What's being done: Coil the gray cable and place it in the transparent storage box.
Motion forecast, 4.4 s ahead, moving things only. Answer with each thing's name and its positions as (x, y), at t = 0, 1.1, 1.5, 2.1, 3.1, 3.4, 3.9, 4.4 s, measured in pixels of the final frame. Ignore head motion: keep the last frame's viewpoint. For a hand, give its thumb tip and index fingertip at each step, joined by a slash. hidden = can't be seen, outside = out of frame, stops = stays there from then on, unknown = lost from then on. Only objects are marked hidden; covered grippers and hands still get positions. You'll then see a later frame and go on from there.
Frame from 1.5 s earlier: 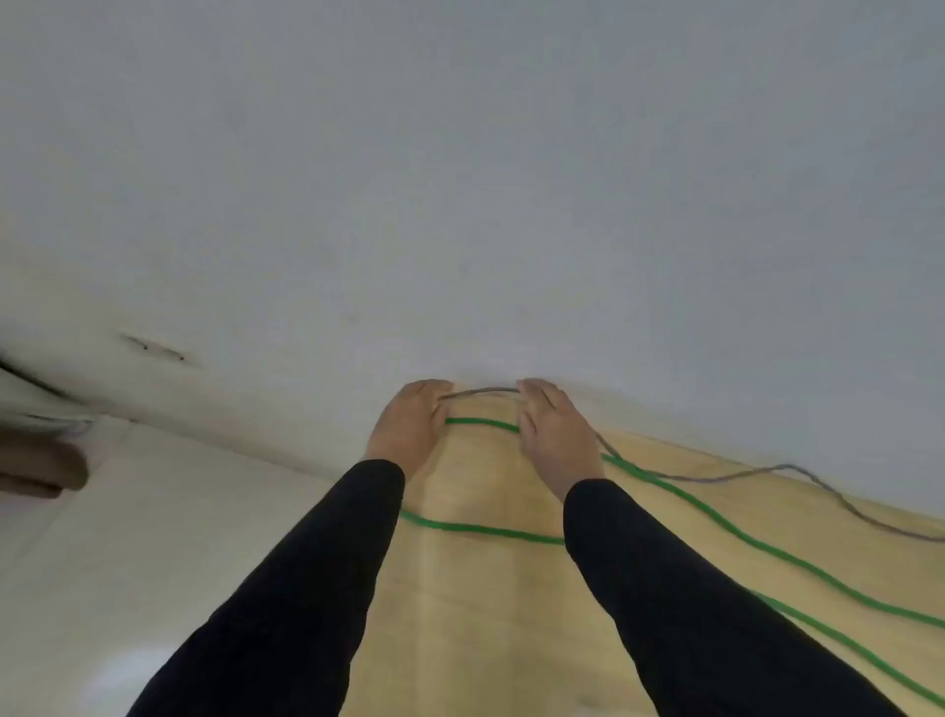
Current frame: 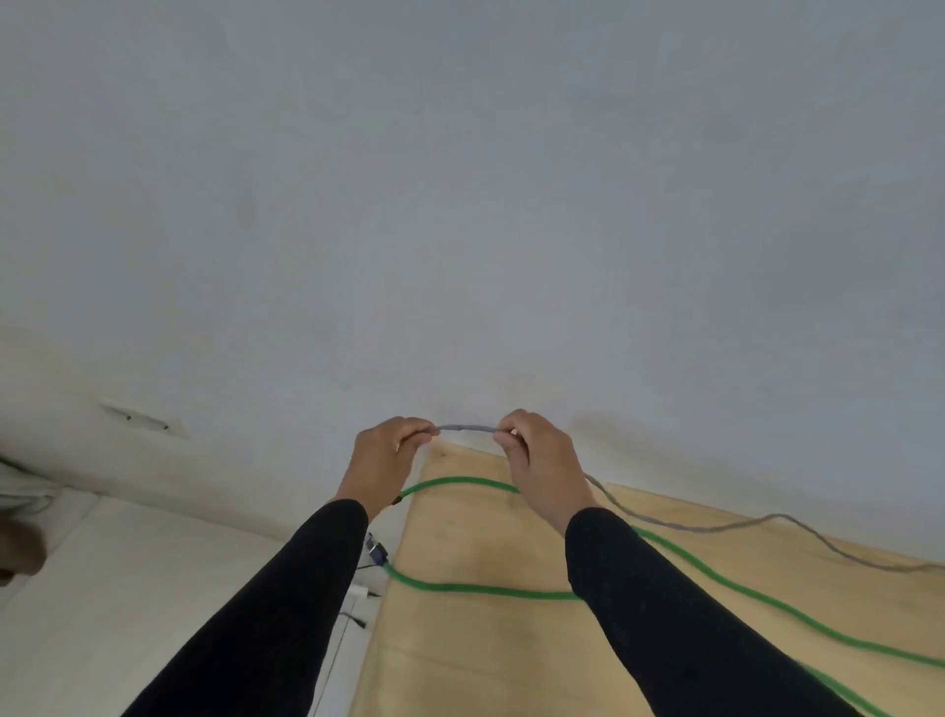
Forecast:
gray network cable: (771, 517) outside outside outside outside outside outside outside
left hand: (424, 432)/(439, 433) (926, 356)/outside outside outside outside outside outside outside
right hand: (501, 429)/(496, 440) outside outside outside outside outside outside outside

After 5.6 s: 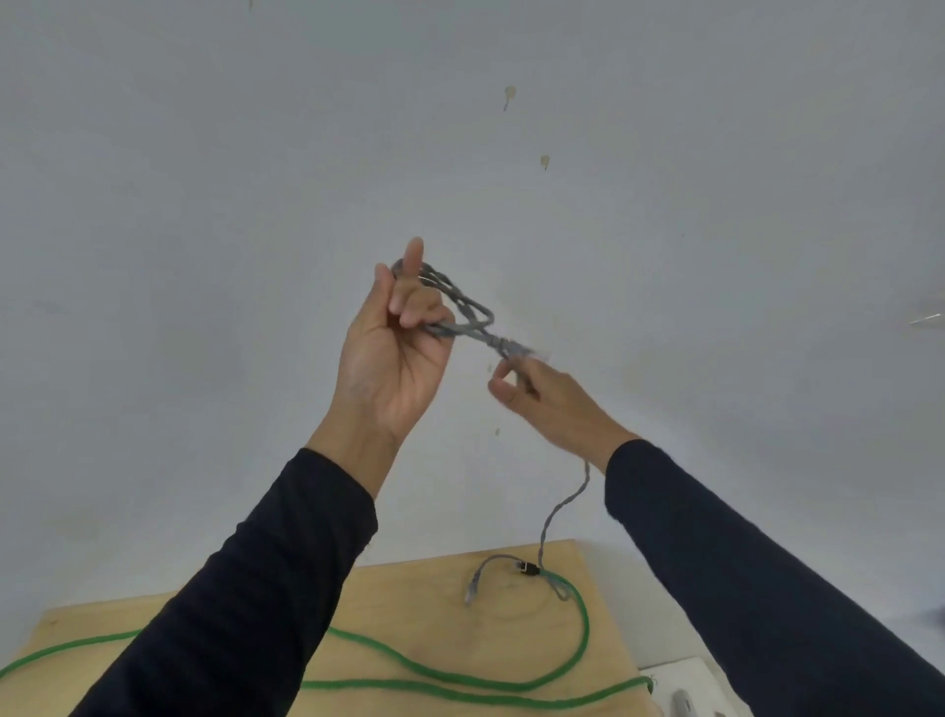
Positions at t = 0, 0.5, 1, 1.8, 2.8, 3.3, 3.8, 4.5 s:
gray network cable: (465, 313) (474, 390) (442, 262) (425, 281) (426, 432) (416, 448) (407, 468) (350, 477)
left hand: (390, 266)/(432, 251) (460, 387)/(489, 404) (390, 212)/(436, 189) (382, 251)/(428, 226) (395, 366)/(423, 365) (379, 384)/(413, 386) (377, 403)/(409, 409) (303, 424)/(336, 417)
right hand: (489, 378)/(498, 383) (518, 358)/(532, 367) (503, 359)/(482, 368) (490, 385)/(464, 387) (473, 388)/(442, 394) (466, 367)/(452, 379) (444, 374)/(425, 389) (377, 442)/(375, 404)

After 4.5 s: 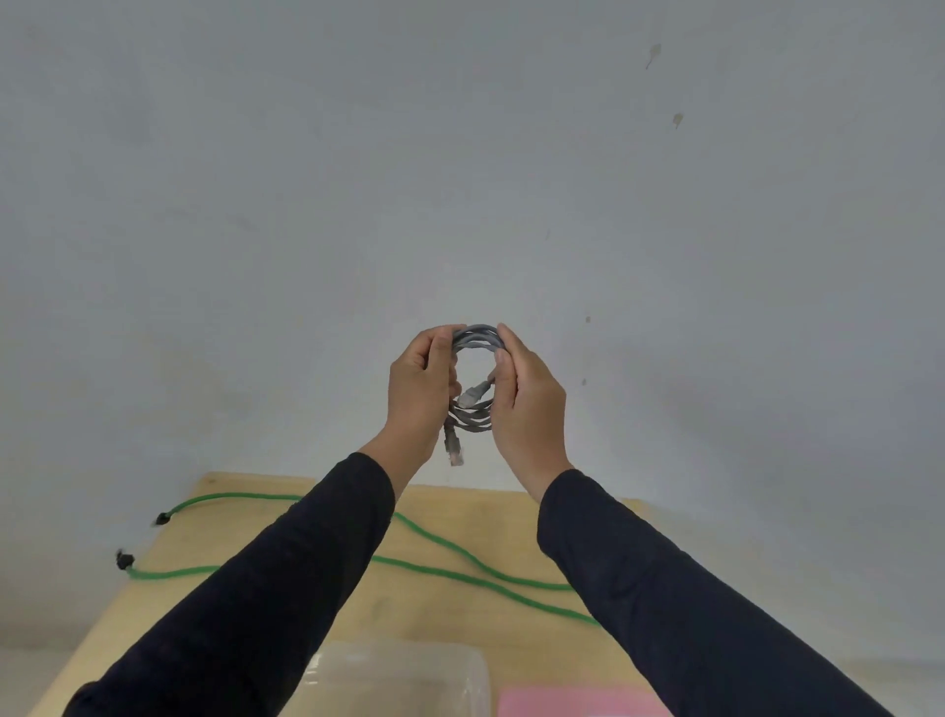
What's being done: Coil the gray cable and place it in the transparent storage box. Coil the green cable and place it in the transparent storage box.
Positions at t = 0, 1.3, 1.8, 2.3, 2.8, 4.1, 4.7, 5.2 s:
gray network cable: (474, 380) outside outside outside outside hidden hidden hidden
green network cable: (450, 547) (450, 547) (450, 547) (450, 547) (450, 547) (316, 440) (389, 353) (431, 335)
left hand: (441, 332)/(466, 331) (283, 685)/(300, 665) outside/(292, 657) (260, 668)/(261, 641) (145, 524)/(152, 506) (175, 410)/(196, 406) (253, 234)/(266, 223) (408, 295)/(427, 310)
right hand: (501, 353)/(499, 325) (332, 715)/(342, 678) (306, 709)/(332, 663) (268, 672)/(298, 629) (258, 521)/(271, 488) (264, 424)/(256, 405) (373, 377)/(369, 348) (425, 317)/(428, 329)

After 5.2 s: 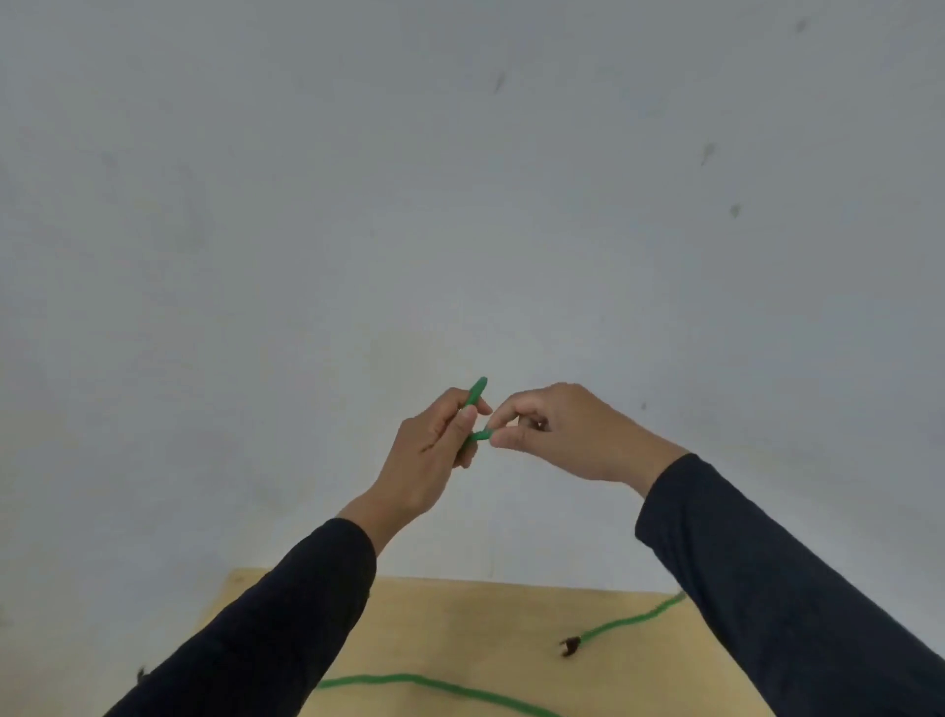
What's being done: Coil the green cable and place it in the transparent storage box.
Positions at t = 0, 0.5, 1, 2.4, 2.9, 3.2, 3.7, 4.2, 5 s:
green network cable: (477, 421) (499, 302) (499, 402) (490, 414) (487, 422) (468, 428) (436, 452) (457, 714) outside
left hand: (468, 402)/(487, 416) (422, 247)/(472, 227) (472, 393)/(515, 408) (447, 369)/(483, 374) (446, 371)/(480, 367) (426, 384)/(458, 380) (394, 413)/(426, 404) (412, 670)/(433, 643) outside
right hand: (491, 431)/(491, 441) (522, 325)/(498, 336) (492, 397)/(497, 400) (509, 352)/(498, 391) (544, 350)/(524, 353) (505, 395)/(486, 402) (464, 427)/(464, 398) (488, 675)/(476, 649) outside

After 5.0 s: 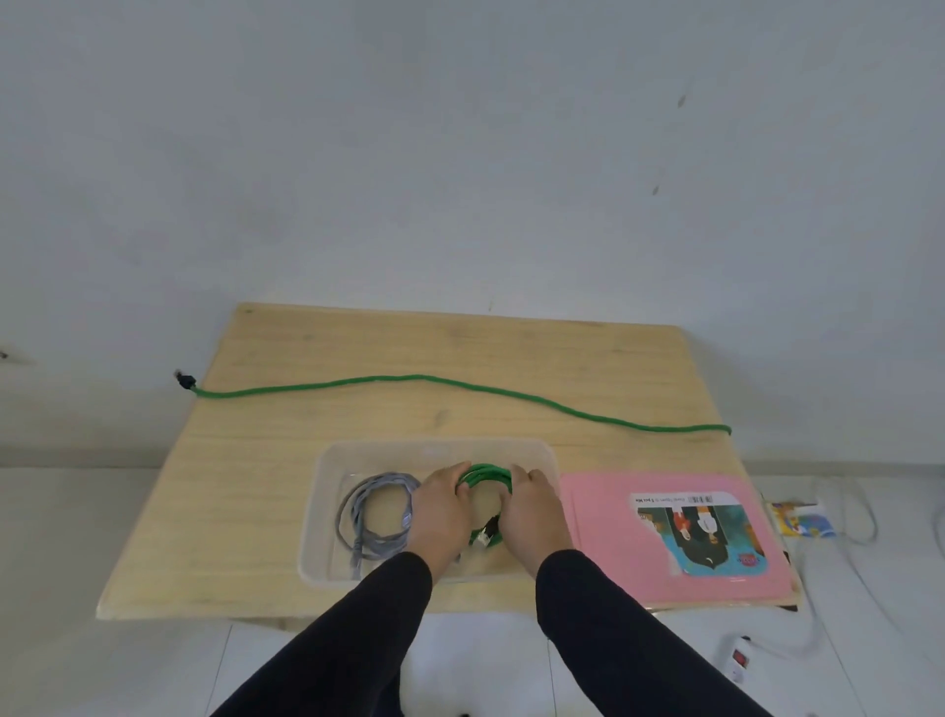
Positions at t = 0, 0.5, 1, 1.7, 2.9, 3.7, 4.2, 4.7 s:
green network cable: (465, 386) (465, 386) (465, 386) (433, 373) (448, 172) (425, 2) (471, 50) outside
left hand: (462, 478)/(469, 457) (468, 509)/(459, 478) (240, 363)/(245, 349) (226, 388)/(237, 383) (435, 75)/(463, 92) outside outside/(503, 58) outside
right hand: (510, 490)/(509, 465) (507, 507)/(506, 498) (341, 366)/(339, 333) (303, 380)/(294, 367) (452, 163)/(444, 182) (426, 65)/(410, 63) outside (381, 63)/(387, 99)

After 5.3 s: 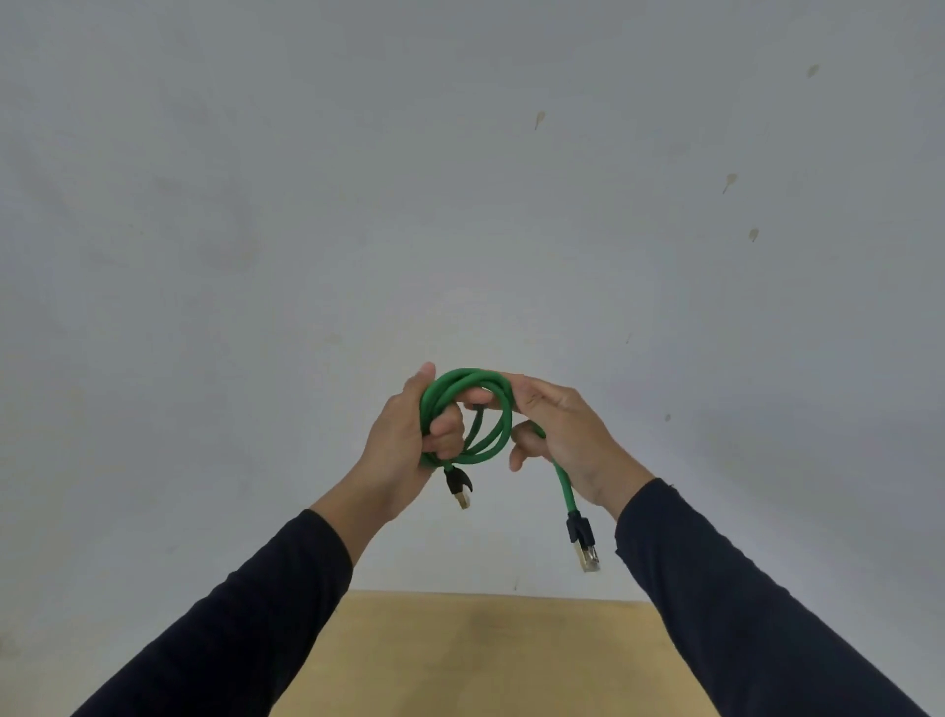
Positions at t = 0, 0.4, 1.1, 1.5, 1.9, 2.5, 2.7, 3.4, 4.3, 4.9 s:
green network cable: (468, 417) (475, 412) (485, 433) (493, 447) (487, 459) (479, 454) (485, 459) (461, 437) (474, 632) outside
left hand: (432, 363)/(488, 401) (438, 367)/(468, 360) (450, 382)/(485, 382) (467, 399)/(497, 385) (463, 412)/(490, 398) (456, 409)/(484, 399) (464, 411)/(494, 401) (425, 402)/(449, 388) (443, 595)/(465, 585) outside
right hand: (507, 379)/(470, 378) (508, 375)/(477, 382) (547, 373)/(543, 383) (550, 358)/(540, 364) (542, 387)/(525, 403) (544, 391)/(522, 410) (546, 385)/(526, 407) (495, 432)/(467, 435) (494, 597)/(493, 560) outside

